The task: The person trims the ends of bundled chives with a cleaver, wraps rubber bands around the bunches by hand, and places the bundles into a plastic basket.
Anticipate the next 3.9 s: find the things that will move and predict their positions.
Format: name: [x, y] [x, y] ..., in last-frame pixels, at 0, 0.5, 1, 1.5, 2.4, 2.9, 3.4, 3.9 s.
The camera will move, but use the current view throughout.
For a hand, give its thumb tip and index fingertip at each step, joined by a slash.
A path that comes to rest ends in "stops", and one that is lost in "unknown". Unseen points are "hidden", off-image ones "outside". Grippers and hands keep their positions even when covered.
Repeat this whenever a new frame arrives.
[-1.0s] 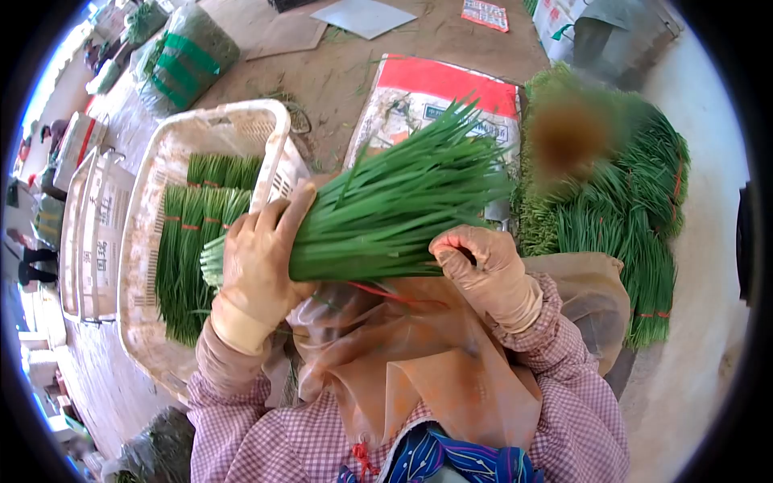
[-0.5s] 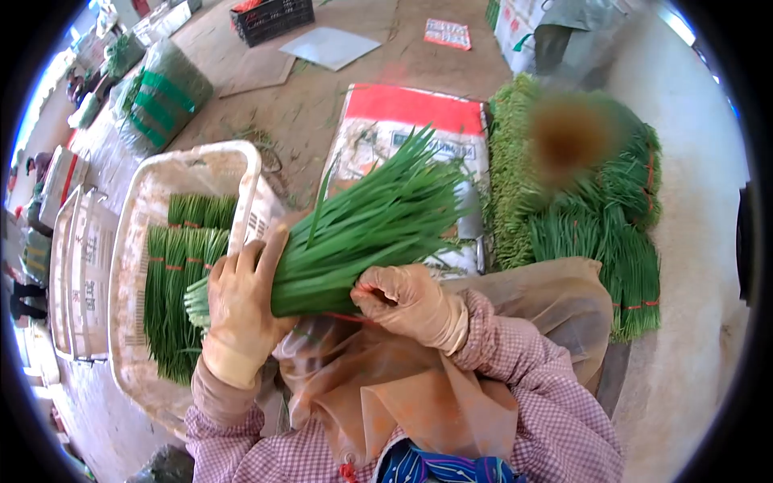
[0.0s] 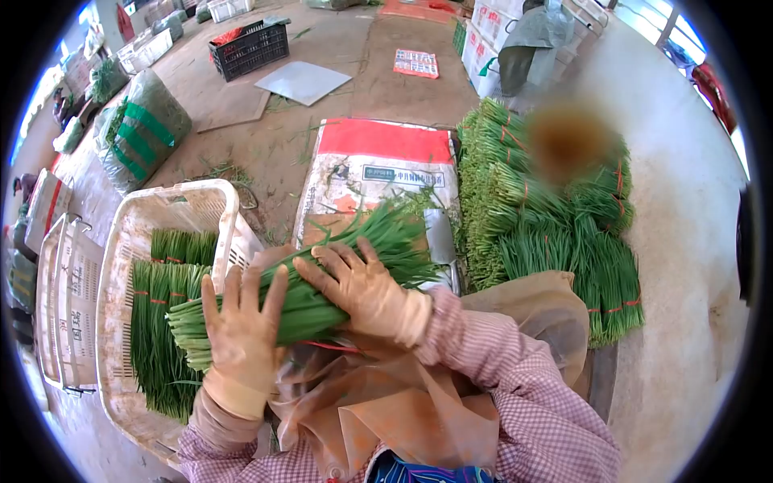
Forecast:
chive bundle tied with red band: [308, 287] [341, 218] [362, 236] [378, 242] [386, 242] [385, 244] [390, 247] [389, 249]
left hand: [280, 339]/[281, 271] [158, 335]/[160, 297] [379, 264]/[363, 205] [398, 269]/[361, 213] [392, 266]/[355, 214] [395, 268]/[360, 215] [401, 270]/[374, 224] [402, 274]/[375, 225]
right hand: [327, 309]/[300, 259] [361, 288]/[368, 243] [395, 324]/[384, 273] [454, 238]/[454, 228] [430, 249]/[441, 226] [416, 250]/[427, 230] [427, 249]/[427, 238] [420, 250]/[419, 243]

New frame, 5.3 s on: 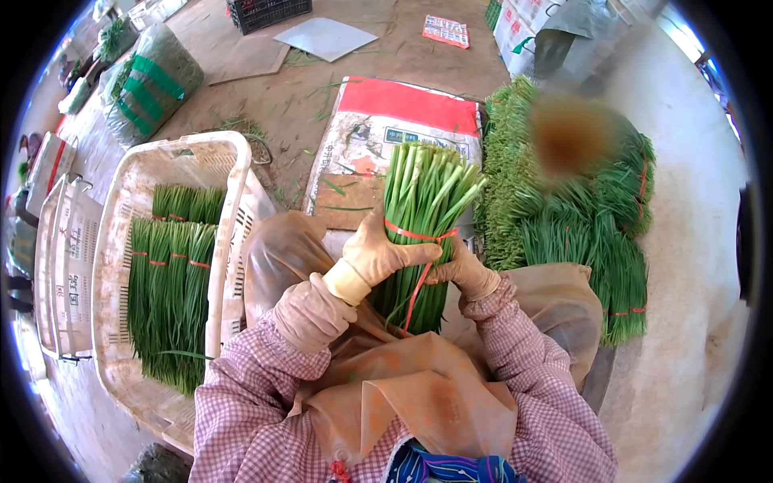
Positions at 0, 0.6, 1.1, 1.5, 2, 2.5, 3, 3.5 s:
chive bundle tied with red band: [420, 232] [403, 208] [411, 210] [422, 218] [429, 224] [272, 187] [66, 290] [66, 349]
left hand: [441, 253]/[425, 206] [427, 224]/[379, 180] [427, 230]/[385, 184] [433, 244]/[393, 188] [437, 249]/[416, 206] [287, 170]/[270, 109] unknown
right hand: [421, 280]/[410, 234] [431, 227]/[437, 205] [536, 164]/[529, 163] [512, 156]/[525, 154] [501, 159]/[495, 150] [424, 249]/[406, 216] [366, 168]/[365, 155] [202, 358]/[203, 355]

